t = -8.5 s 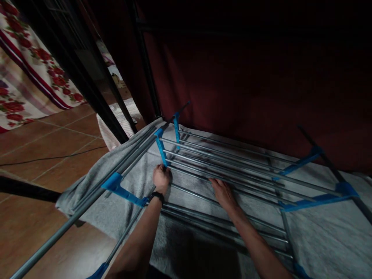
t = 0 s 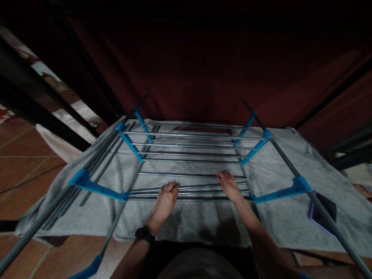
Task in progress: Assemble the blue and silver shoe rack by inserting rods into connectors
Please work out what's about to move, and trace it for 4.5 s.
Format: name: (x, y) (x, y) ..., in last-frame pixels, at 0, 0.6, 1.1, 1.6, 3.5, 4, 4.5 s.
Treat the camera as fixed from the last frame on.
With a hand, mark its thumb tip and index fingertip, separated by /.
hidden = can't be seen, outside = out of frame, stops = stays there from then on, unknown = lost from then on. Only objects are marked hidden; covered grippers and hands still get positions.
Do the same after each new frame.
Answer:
silver metal rod: (191, 188) (193, 191) (194, 192) (188, 193) (205, 207) (206, 214) (198, 214)
left hand: (176, 192)/(179, 186) (177, 192)/(180, 187) (178, 191)/(181, 192) (177, 189)/(180, 192) (174, 214)/(187, 204) (183, 219)/(192, 210) (178, 220)/(191, 212)
right hand: (218, 179)/(216, 179) (219, 183)/(217, 181) (219, 183)/(215, 182) (217, 200)/(211, 192) unknown

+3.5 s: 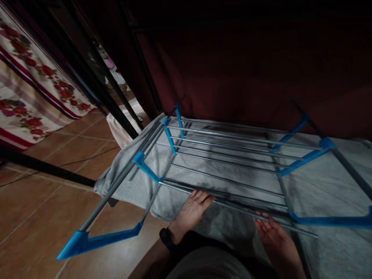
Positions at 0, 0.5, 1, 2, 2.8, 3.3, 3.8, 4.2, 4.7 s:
silver metal rod: (237, 208) (237, 215) (228, 213) (232, 218) stops
left hand: (202, 206)/(215, 200) (210, 213)/(218, 208) (203, 213)/(216, 209) (169, 193)/(171, 191) (162, 187)/(162, 185) (163, 187)/(163, 188) unknown

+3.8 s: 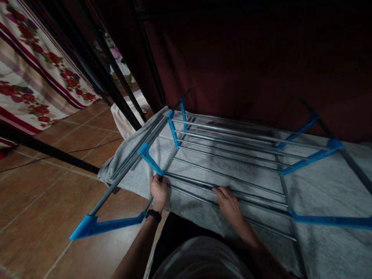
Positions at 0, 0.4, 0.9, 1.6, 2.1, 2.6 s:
silver metal rod: (226, 190) (226, 190) (226, 190) (227, 187) (223, 182) (225, 179)
right hand: (218, 196)/(212, 191) (219, 196)/(212, 191) (218, 197)/(211, 191) (219, 184)/(216, 179) (219, 182)/(218, 181) (222, 183)/(217, 179)

